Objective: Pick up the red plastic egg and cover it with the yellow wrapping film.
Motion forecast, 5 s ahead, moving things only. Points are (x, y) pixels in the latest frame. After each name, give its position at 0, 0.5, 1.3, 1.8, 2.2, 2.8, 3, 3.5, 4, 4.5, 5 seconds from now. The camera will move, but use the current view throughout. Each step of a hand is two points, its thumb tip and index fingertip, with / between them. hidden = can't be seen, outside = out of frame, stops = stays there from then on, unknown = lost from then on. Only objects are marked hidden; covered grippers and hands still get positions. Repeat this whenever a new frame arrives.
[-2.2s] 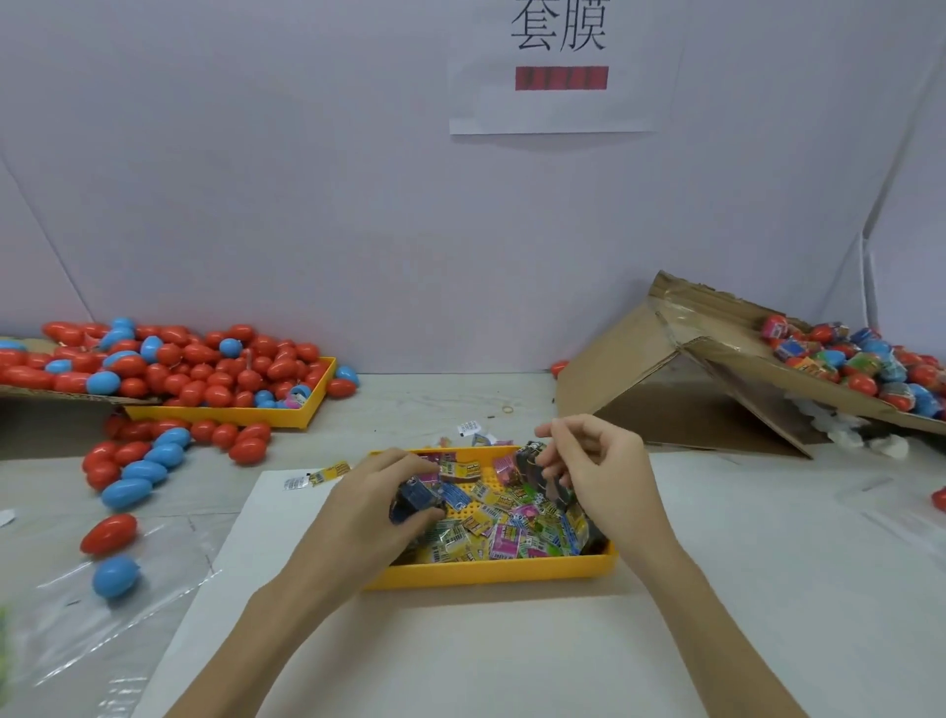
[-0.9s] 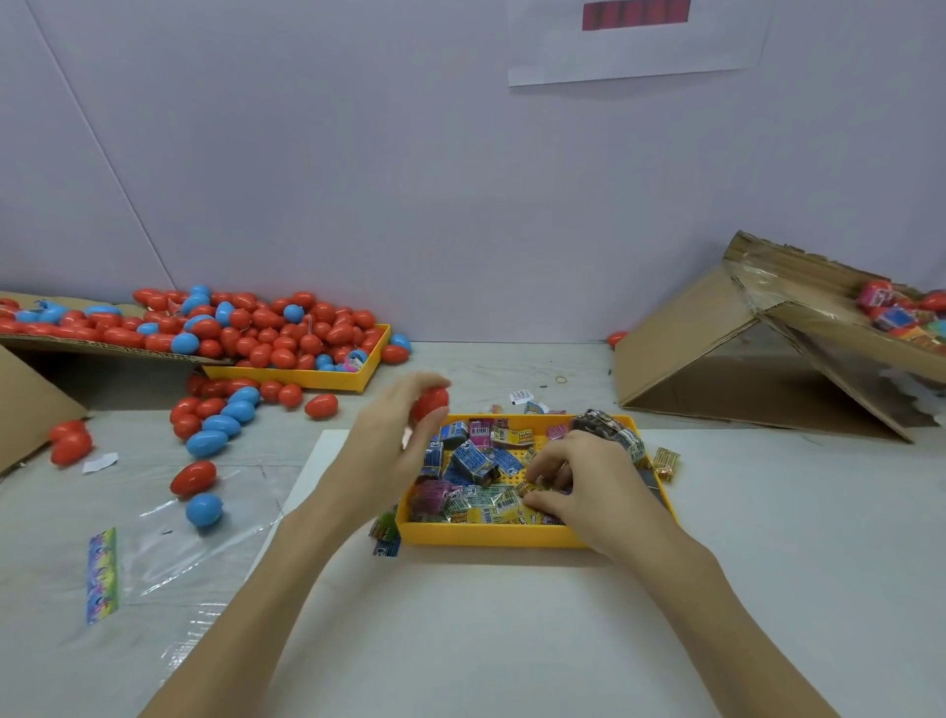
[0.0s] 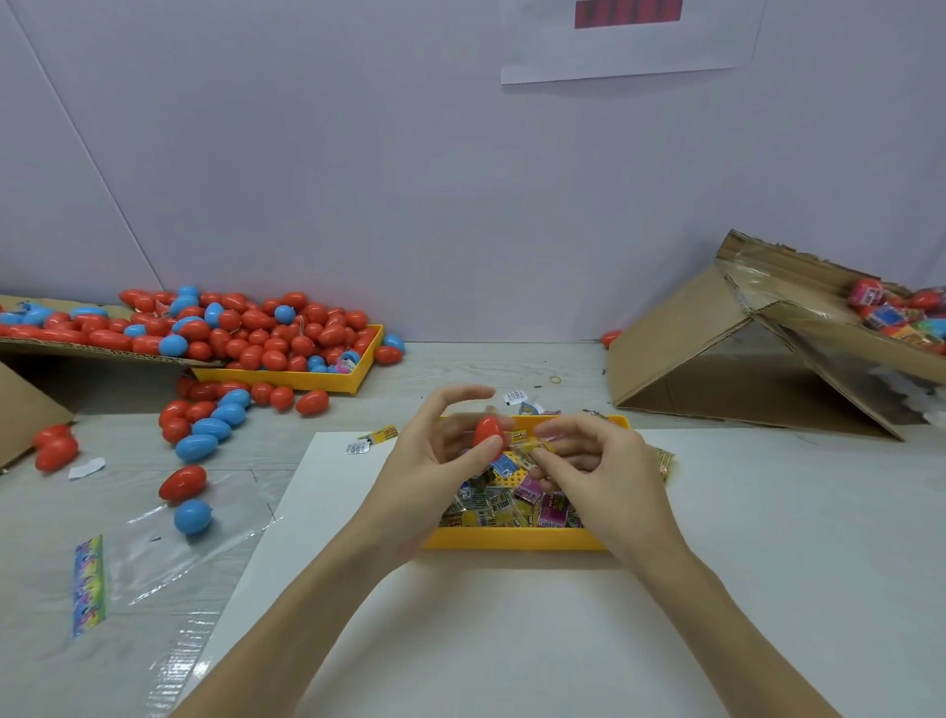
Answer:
red plastic egg: (488, 434) (494, 438) (510, 453) (507, 451) (510, 446) (505, 440) (507, 437) (509, 427) (517, 438) (522, 438) (511, 423)
yellow wrapping film: (526, 441) (543, 435) (534, 438) (537, 446) (535, 440) (529, 431) (529, 433) (530, 428) (530, 440) (525, 440) (511, 425)
left hand: (506, 441)/(498, 400) (488, 429)/(518, 413) (511, 459)/(515, 405) (503, 453)/(518, 410) (509, 449)/(516, 407) (509, 451)/(509, 398) (514, 452)/(509, 397) (520, 446)/(511, 394) (520, 449)/(515, 400) (527, 460)/(524, 398) (524, 445)/(512, 399)
right hand: (536, 450)/(536, 432) (551, 429)/(541, 434) (544, 434)/(531, 444) (555, 440)/(544, 434) (541, 440)/(538, 445) (533, 446)/(540, 444) (531, 449)/(538, 421) (532, 434)/(516, 422) (528, 425)/(498, 436) (532, 413)/(489, 438) (525, 421)/(477, 433)

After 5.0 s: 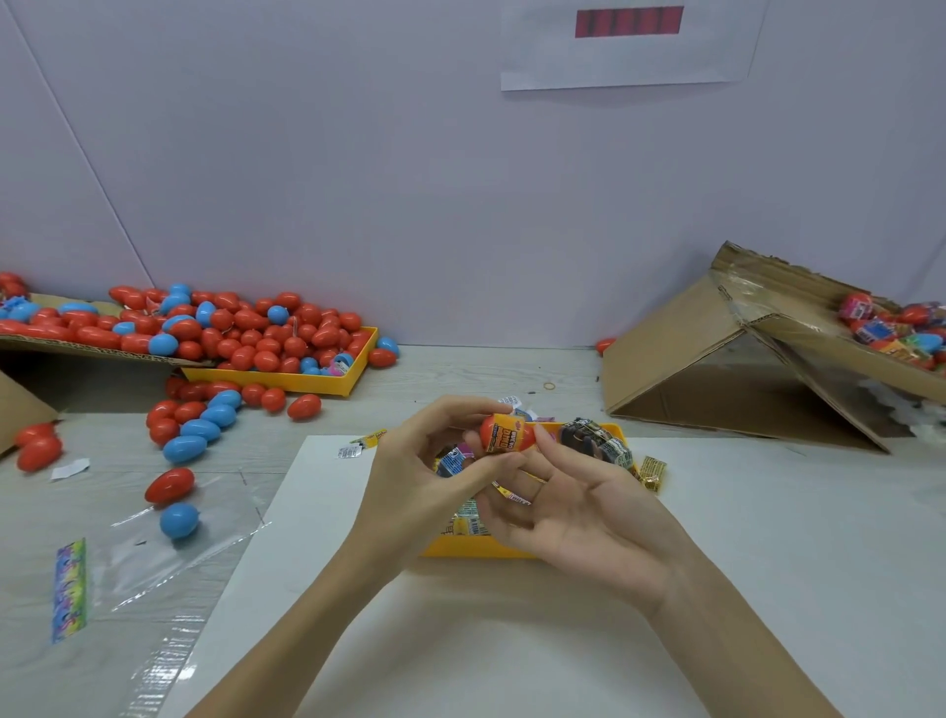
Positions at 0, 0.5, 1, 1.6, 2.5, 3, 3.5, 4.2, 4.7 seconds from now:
red plastic egg: (305, 407) (305, 407) (305, 407) (301, 397) (461, 423) (457, 439) (446, 454) (481, 447) (497, 450)
yellow wrapping film: hidden hidden hidden hidden (507, 494) (505, 460) (500, 453) (521, 435) (525, 438)
left hand: (517, 455)/(507, 408) (502, 439)/(477, 374) (440, 404)/(445, 406) (317, 415)/(313, 411) (467, 422)/(483, 398) (457, 430)/(486, 426) (492, 443)/(488, 450) (489, 450)/(493, 430) (496, 451)/(504, 423)
right hand: (519, 430)/(471, 441) (524, 424)/(495, 425) (632, 339)/(587, 346) (511, 447)/(493, 468) (509, 478)/(510, 482) (528, 447)/(523, 452) (513, 441)/(508, 439) (540, 434)/(529, 433) (537, 422)/(529, 427)

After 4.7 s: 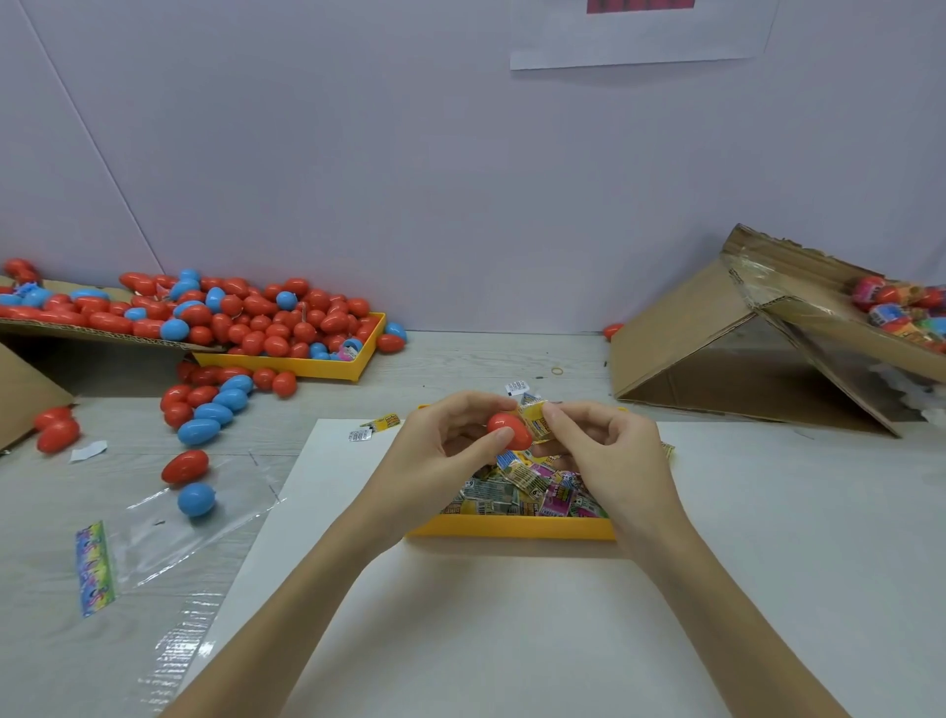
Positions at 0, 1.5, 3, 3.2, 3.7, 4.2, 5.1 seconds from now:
red plastic egg: (508, 431) (500, 410) (523, 423) (531, 434) (519, 411) (511, 405) hidden
yellow wrapping film: (535, 420) (518, 408) (525, 424) (526, 428) (511, 405) (509, 402) hidden
left hand: (507, 433)/(514, 405) (498, 420)/(500, 389) (501, 416)/(521, 387) (501, 415)/(523, 392) (507, 413)/(508, 386) (510, 414)/(497, 383) (363, 394)/(350, 374)
right hand: (547, 405)/(539, 409) (517, 423)/(523, 403) (520, 406)/(487, 432) (522, 408)/(493, 428) (526, 410)/(482, 418) (525, 401)/(463, 417) (530, 402)/(500, 419)

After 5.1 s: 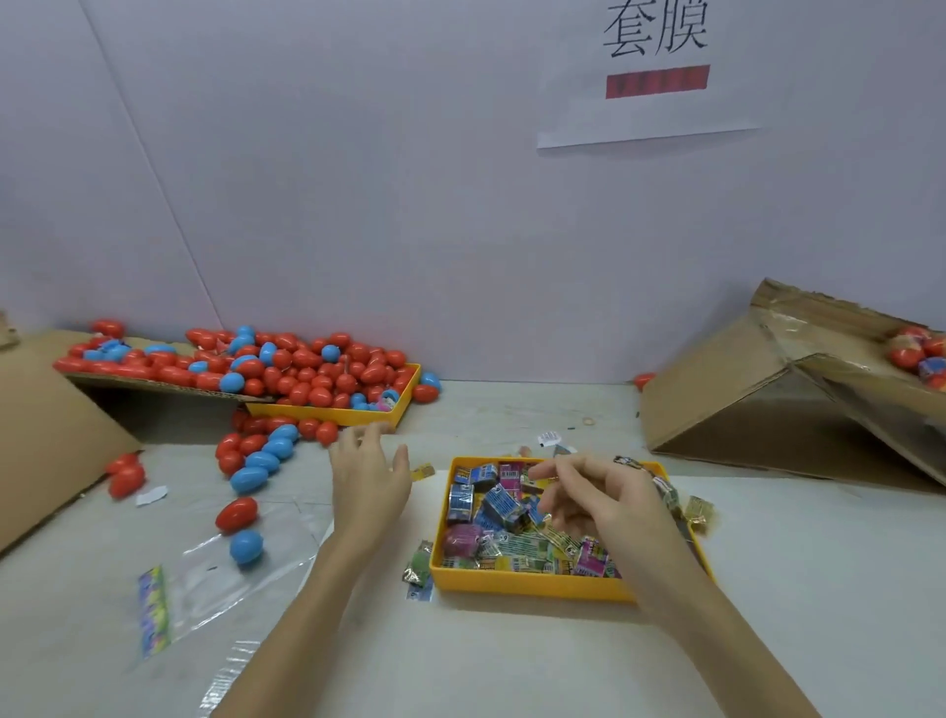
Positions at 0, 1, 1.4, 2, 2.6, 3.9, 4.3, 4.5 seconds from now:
red plastic egg: hidden (386, 421) (514, 481) (488, 457) (495, 481) (516, 480) stops
yellow wrapping film: hidden hidden hidden hidden (554, 519) (538, 496) (545, 481) (559, 489)
left hand: (399, 445)/(388, 426) (412, 426)/(397, 407) (523, 497)/(528, 450) (480, 451)/(492, 435) (503, 473)/(519, 450) (517, 487)/(529, 448) (531, 501)/(526, 435) (526, 492)/(524, 435)
right hand: (560, 459)/(532, 476) (557, 475)/(537, 493) (546, 477)/(530, 461) (551, 499)/(538, 492) (552, 500)/(554, 517) (536, 488)/(538, 490) (542, 487)/(543, 472) (554, 481)/(548, 471)

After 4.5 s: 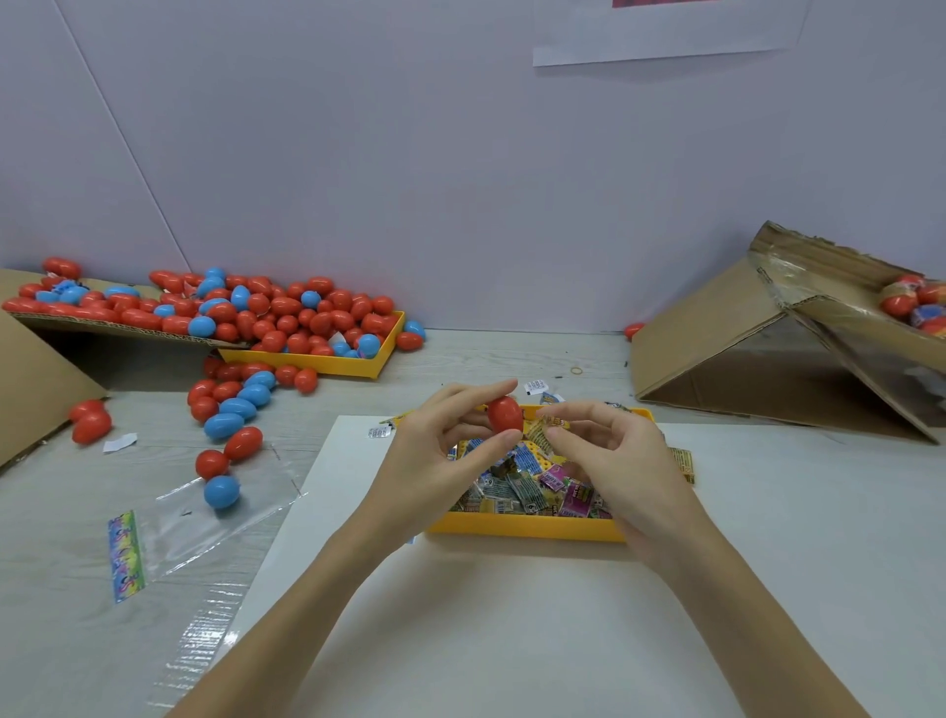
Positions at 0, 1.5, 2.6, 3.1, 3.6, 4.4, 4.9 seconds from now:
red plastic egg: (504, 416) (516, 435) (508, 407) (515, 419) stops
yellow wrapping film: (548, 432) (544, 431) (535, 416) (544, 422) (544, 422) (532, 425) (535, 418)
left hand: (515, 434)/(514, 376) (527, 436)/(528, 406) (517, 428)/(510, 375) stops
right hand: (544, 424)/(537, 414) (544, 408)/(533, 416) (531, 413)/(537, 396) (546, 402)/(539, 420) (543, 405)/(544, 419) (540, 411)/(531, 416) (539, 414)/(535, 408)

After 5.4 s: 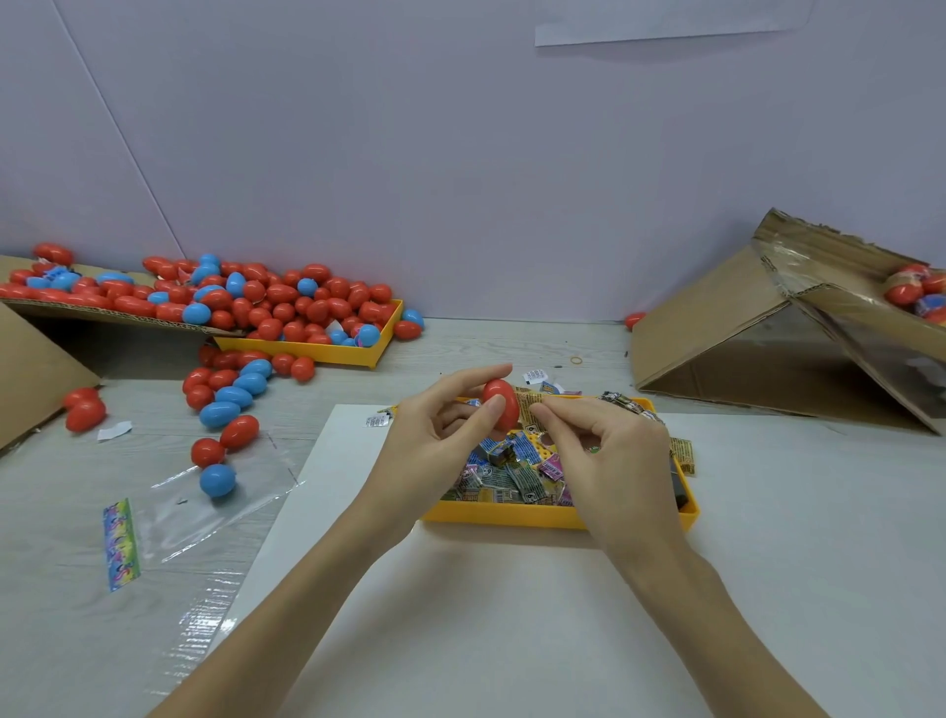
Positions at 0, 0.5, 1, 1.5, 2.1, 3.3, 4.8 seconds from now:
left hand: (497, 400)/(509, 365) (515, 415)/(522, 378) (498, 399)/(513, 369) (503, 404)/(518, 375) (499, 404)/(514, 374) (498, 398)/(513, 369) (503, 406)/(515, 379)
right hand: (540, 406)/(532, 396) (537, 406)/(533, 394) (538, 407)/(523, 417) (538, 407)/(527, 417) (541, 411)/(524, 420) (546, 409)/(541, 400) (526, 413)/(536, 380)

